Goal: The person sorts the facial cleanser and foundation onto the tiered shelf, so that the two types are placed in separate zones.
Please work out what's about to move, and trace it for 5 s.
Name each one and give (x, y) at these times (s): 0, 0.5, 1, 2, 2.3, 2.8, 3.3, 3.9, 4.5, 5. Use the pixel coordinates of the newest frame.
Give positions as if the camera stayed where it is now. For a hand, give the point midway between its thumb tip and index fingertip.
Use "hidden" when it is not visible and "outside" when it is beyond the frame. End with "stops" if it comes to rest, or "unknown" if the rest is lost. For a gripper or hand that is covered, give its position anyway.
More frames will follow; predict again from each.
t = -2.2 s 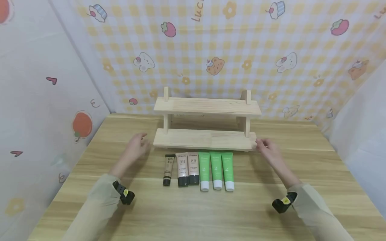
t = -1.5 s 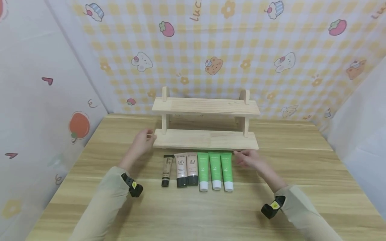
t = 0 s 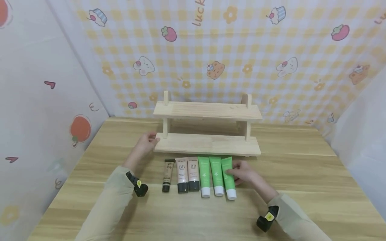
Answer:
green facial cleanser tube: (229, 177) (229, 175) (222, 168) (206, 153) (203, 147) (196, 138) (191, 130) (186, 116) (181, 100) (174, 91)
right hand: (225, 173) (227, 168) (219, 160) (203, 148) (200, 142) (193, 134) (188, 127) (183, 113) (178, 96) (171, 88)

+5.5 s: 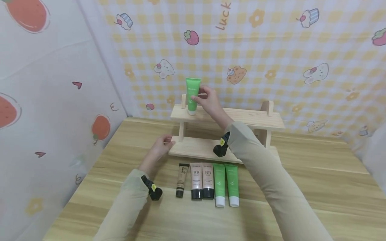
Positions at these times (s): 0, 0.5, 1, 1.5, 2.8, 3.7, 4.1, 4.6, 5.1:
right hand: (190, 92) (190, 93) (196, 98) (201, 106) (209, 126) (216, 148) (220, 156) (228, 167) (233, 178)

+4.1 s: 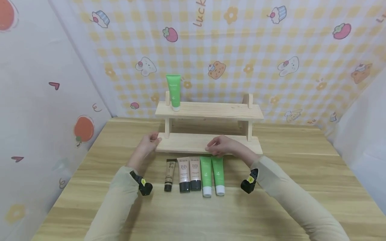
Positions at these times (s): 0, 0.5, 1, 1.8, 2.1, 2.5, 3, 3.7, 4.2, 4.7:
green facial cleanser tube: (219, 175) (219, 175) (219, 175) (217, 175) (217, 175) (218, 175) (221, 176) (221, 167) (218, 157) (215, 148)
right hand: (205, 149) (213, 159) (218, 169) (213, 171) (213, 171) (213, 171) (216, 171) (216, 159) (214, 148) (213, 140)

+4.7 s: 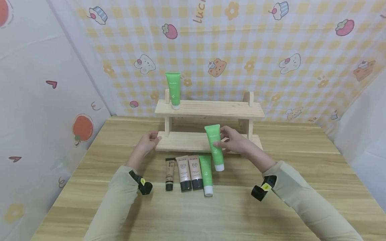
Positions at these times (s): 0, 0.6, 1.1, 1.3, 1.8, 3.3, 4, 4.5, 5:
green facial cleanser tube: (216, 147) (213, 135) (211, 120) (211, 114) (213, 99) (209, 91) stops
right hand: (213, 139) (211, 126) (211, 112) (211, 107) (214, 92) (209, 85) (209, 87) (211, 92) (213, 100)

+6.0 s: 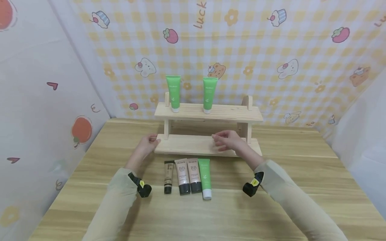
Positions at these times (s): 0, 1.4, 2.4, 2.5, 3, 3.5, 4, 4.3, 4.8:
green facial cleanser tube: (206, 179) (206, 178) (209, 178) (209, 179) (212, 179) (215, 172) (219, 162) (222, 155) (227, 146)
right hand: (212, 136) (204, 169) (205, 171) (205, 172) (208, 170) (210, 163) (215, 153) (219, 146) (224, 137)

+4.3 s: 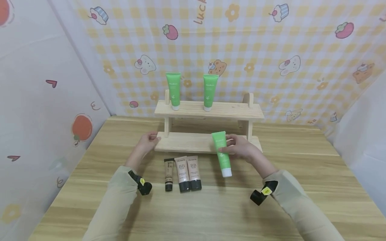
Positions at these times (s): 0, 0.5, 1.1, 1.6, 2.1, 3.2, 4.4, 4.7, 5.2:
green facial cleanser tube: (223, 153) (227, 144) (231, 136) (234, 128) (239, 120) (245, 96) stops
right hand: (219, 145) (225, 136) (229, 127) (233, 121) (239, 111) (245, 87) (245, 86) (246, 87) (249, 88)

